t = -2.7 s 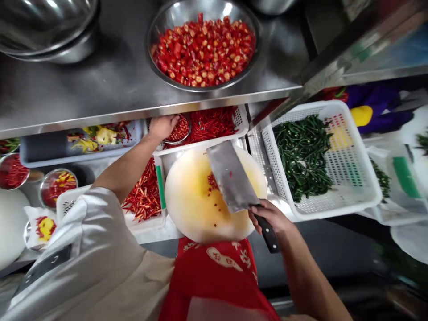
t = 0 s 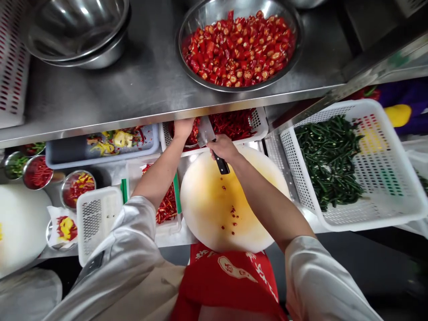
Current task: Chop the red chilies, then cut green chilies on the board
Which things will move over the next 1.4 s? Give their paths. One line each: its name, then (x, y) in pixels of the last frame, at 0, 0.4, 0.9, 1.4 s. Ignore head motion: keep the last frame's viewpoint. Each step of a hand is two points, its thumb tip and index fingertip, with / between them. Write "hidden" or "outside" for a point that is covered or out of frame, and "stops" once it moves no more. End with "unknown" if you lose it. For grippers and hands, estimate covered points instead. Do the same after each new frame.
cleaver with black handle: (209, 136) (207, 135) (260, 167) (280, 239)
left hand: (195, 113)/(194, 110) (194, 124)/(194, 122) (216, 170)/(216, 161) (241, 234)/(243, 220)
right hand: (206, 146)/(210, 146) (207, 148)/(211, 148) (268, 201)/(273, 205) (285, 278)/(289, 285)

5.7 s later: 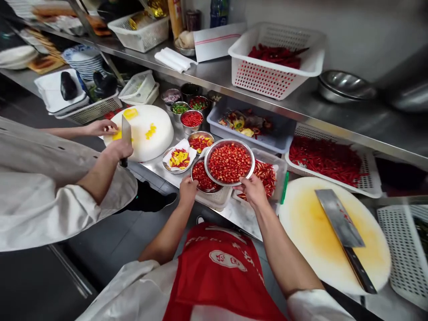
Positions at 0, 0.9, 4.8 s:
wide steel bowl: (229, 162) (230, 160) (379, 201)
right hand: (238, 178)/(240, 175) (236, 176)/(239, 171) (408, 229)/(398, 220)

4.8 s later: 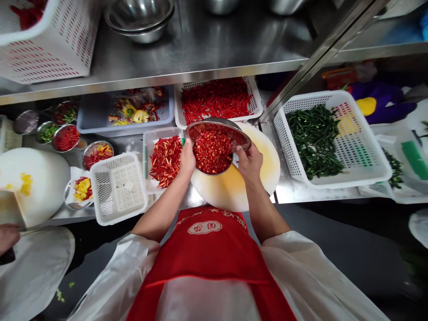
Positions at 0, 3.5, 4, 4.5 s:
small straight-sided steel bowl: hidden (73, 122) (94, 122) (81, 109)
wide steel bowl: (219, 134) hidden hidden (216, 147)

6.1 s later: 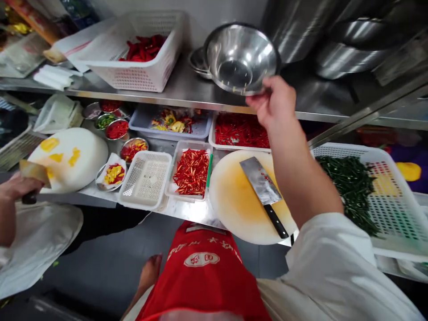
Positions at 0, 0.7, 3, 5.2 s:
cleaver with black handle: (261, 184) (258, 176) (273, 196) (421, 187)
white basket of thin red chilies: (241, 131) (241, 131) (268, 121) (310, 121)
left hand: (164, 251)/(163, 261) (188, 189)/(189, 189) (286, 141)/(282, 127) (345, 139)/(331, 138)
right hand: (260, 81)/(262, 81) (260, 187)/(262, 187) (313, 235)/(312, 233) unknown

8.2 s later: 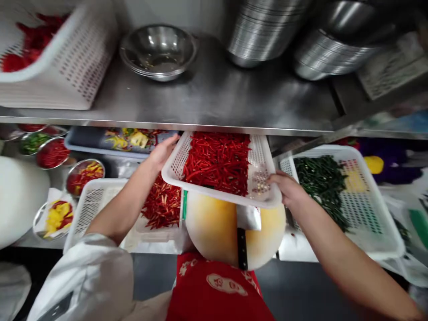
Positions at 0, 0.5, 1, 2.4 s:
cleaver with black handle: (247, 219) (247, 219) (247, 219) (320, 182)
white basket of thin red chilies: (221, 165) (238, 153) (238, 146) (410, 191)
right hand: (266, 180)/(262, 173) (251, 170)/(255, 166) (294, 246)/(289, 235) (299, 187)/(297, 183)

